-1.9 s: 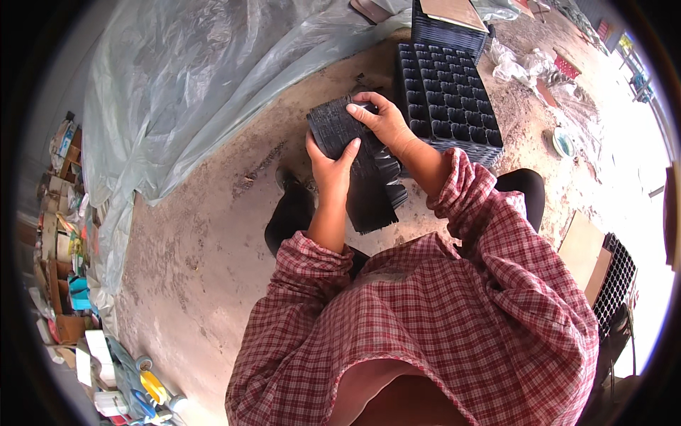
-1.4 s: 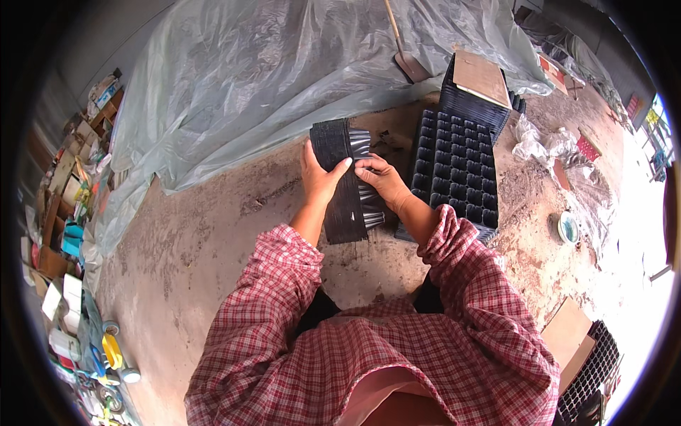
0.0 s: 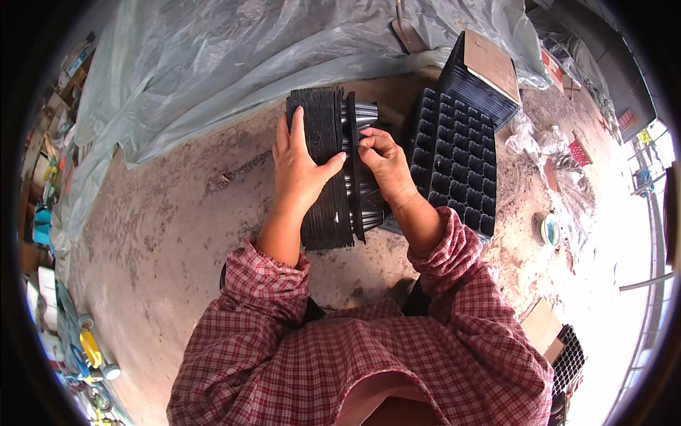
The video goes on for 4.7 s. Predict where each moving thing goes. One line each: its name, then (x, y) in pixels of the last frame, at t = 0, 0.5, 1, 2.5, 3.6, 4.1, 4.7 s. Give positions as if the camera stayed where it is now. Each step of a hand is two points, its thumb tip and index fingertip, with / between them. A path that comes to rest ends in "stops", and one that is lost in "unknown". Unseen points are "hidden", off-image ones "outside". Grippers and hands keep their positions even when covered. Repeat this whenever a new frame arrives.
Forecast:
nested bundle of black seedling trays: (322, 170) (328, 165) (323, 166) (324, 166) (317, 171) (321, 171) (307, 165)
black seedling tray: (361, 167) (395, 161) (475, 119) (451, 166) stops
left hand: (339, 157)/(297, 108) (334, 151)/(300, 107) (330, 149)/(295, 108) (339, 149)/(297, 107) (334, 159)/(290, 111) (333, 159)/(294, 111) (317, 150)/(280, 110)
right hand: (359, 151)/(359, 150) (395, 146)/(415, 119) (490, 176)/(498, 166) (350, 180)/(350, 167) (360, 164)/(357, 166) (342, 169)/(343, 165) (385, 163)/(405, 141)

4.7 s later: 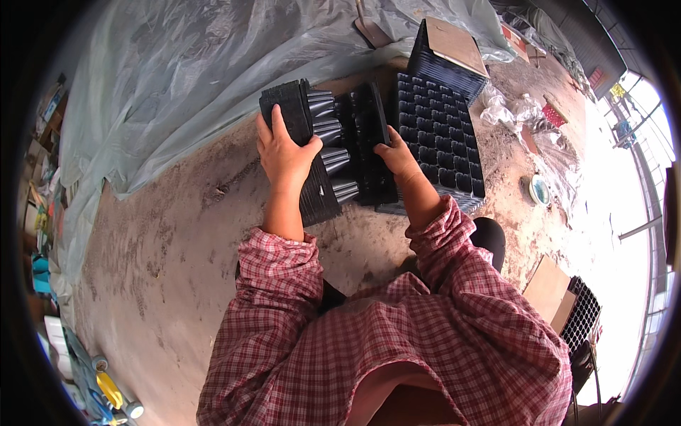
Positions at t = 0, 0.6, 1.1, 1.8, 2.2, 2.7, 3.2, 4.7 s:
nested bundle of black seedling trays: (305, 152) (288, 155) (290, 155) (293, 156) (302, 158) (299, 158) (309, 159) (296, 157)
black seedling tray: (368, 144) (444, 98) (459, 126) (432, 131) (432, 131) (432, 131) (432, 131) hidden
black seedling tray: hidden hidden hidden hidden hidden (340, 143) (330, 154) (438, 118)
left hand: (312, 138)/(274, 106) (288, 138)/(247, 116) (290, 139)/(249, 118) (307, 140)/(259, 115) (316, 143)/(270, 114) (313, 143)/(271, 114) (318, 147)/(278, 115) (300, 141)/(260, 115)
right hand: (373, 144)/(387, 123) (469, 162)/(472, 152) (465, 170)/(464, 165) (326, 155)/(329, 148) (328, 160)/(326, 158) (347, 149)/(345, 151) (329, 154)/(335, 152) (454, 166)/(449, 162)

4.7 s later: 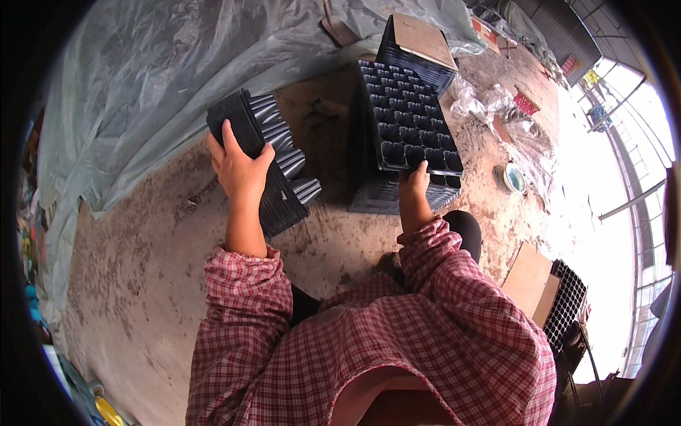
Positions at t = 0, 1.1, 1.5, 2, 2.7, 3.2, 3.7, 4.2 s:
black seedling tray: hidden hidden hidden hidden (332, 138) (420, 97) (420, 121) (406, 124)
left hand: (265, 145)/(225, 120) (277, 144)/(231, 119) (283, 146)/(239, 118) (284, 148)/(243, 117) (283, 146)/(242, 114) (272, 146)/(230, 120) (275, 144)/(233, 118) (279, 144)/(239, 117)
right hand: (427, 160)/(422, 156) (294, 165)/(294, 153) (294, 158)/(291, 153) (297, 157)/(297, 159) (349, 144)/(363, 113) (447, 152)/(452, 144) (432, 165)/(431, 170) (291, 155)/(293, 148)

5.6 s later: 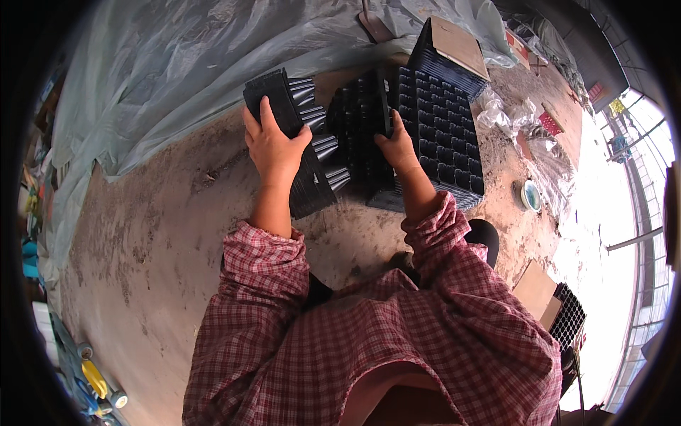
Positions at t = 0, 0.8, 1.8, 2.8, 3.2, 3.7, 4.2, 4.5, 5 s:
nested bundle of black seedling trays: (295, 143) (294, 143) (298, 141) (311, 144) (302, 146) (292, 145) (297, 144) (297, 143) (303, 144)
black seedling tray: (364, 130) (451, 123) (438, 125) (438, 125) (438, 125) hidden hidden hidden hidden
black seedling tray: hidden hidden hidden hidden (371, 131) (418, 95) (460, 122) (453, 122) (437, 125)
left hand: (303, 128)/(263, 98) (301, 128)/(261, 99) (309, 125)/(267, 97) (318, 132)/(289, 93) (312, 133)/(277, 98) (298, 129)/(261, 99) (303, 129)/(267, 97) (304, 128)/(267, 96) (316, 131)/(275, 98)
right hand: (376, 136)/(395, 109) (449, 162)/(451, 161) (413, 155)/(409, 156) (327, 140)/(330, 137) (394, 124)/(406, 118) (453, 134)/(470, 120) (471, 164)/(476, 169) (457, 163)/(456, 166) (330, 144)/(329, 137)

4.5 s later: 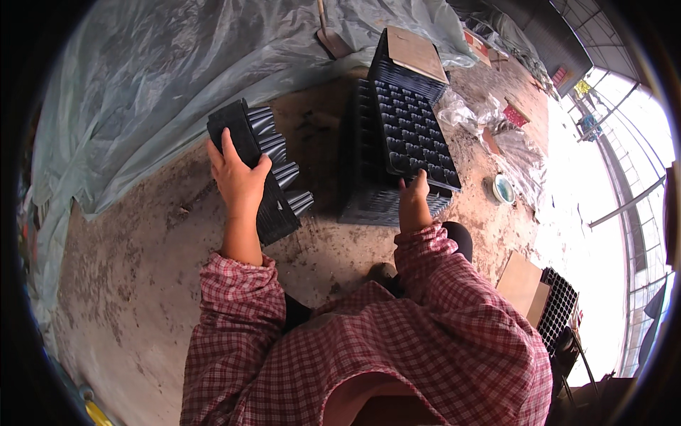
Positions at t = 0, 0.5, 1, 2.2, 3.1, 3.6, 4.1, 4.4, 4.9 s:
black seedling tray: (413, 130) (390, 136) (390, 136) hidden hidden hidden hidden hidden hidden
black seedling tray: hidden hidden hidden (398, 111) (402, 134) stops
left hand: (263, 155)/(226, 128) (275, 157)/(234, 129) (282, 158)/(243, 127) (254, 156)/(216, 135) (255, 156)/(219, 131) (262, 156)/(227, 129) (270, 155)/(237, 125) (267, 159)/(235, 129) (276, 160)/(239, 129)
right hand: (422, 170)/(421, 172) (289, 168)/(288, 160) (290, 166)/(291, 165) (418, 158)/(417, 152) (384, 184)/(380, 184) (280, 169)/(277, 167) (281, 164)/(277, 165) (279, 165)/(276, 168) (285, 164)/(281, 165)

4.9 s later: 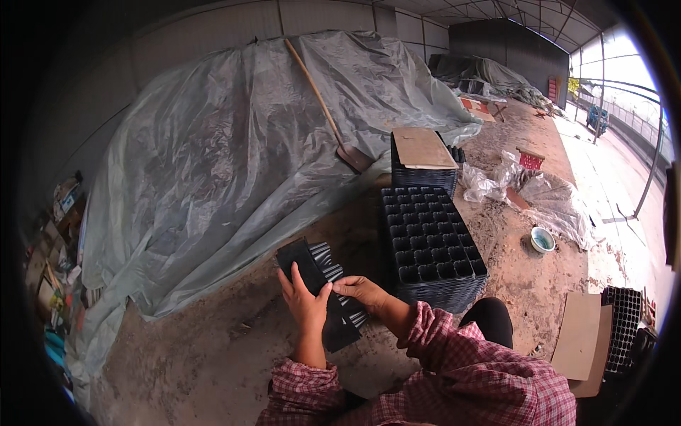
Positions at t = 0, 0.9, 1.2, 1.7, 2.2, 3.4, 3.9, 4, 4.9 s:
nested bundle of black seedling trays: (320, 293) (315, 295) (324, 295) (322, 299) (304, 297) (316, 296) (321, 297) (318, 299) (315, 301)
black seedling tray: hidden hidden hidden (357, 280) (391, 224) (425, 241) stops
left hand: (328, 285)/(293, 263) (315, 287)/(282, 264) (325, 287)/(293, 261) (328, 289)/(295, 262) (298, 285)/(264, 269) (321, 285)/(282, 266) (327, 288)/(290, 264) (323, 290)/(285, 266) (320, 288)/(280, 268)
right hand: (336, 287)/(333, 288) (324, 293)/(331, 268) (337, 301)/(346, 260) (351, 286)/(361, 249) (450, 244)/(458, 223) (332, 293)/(331, 290) (366, 277)/(367, 277) (361, 280)/(365, 280) (379, 265)/(381, 268)

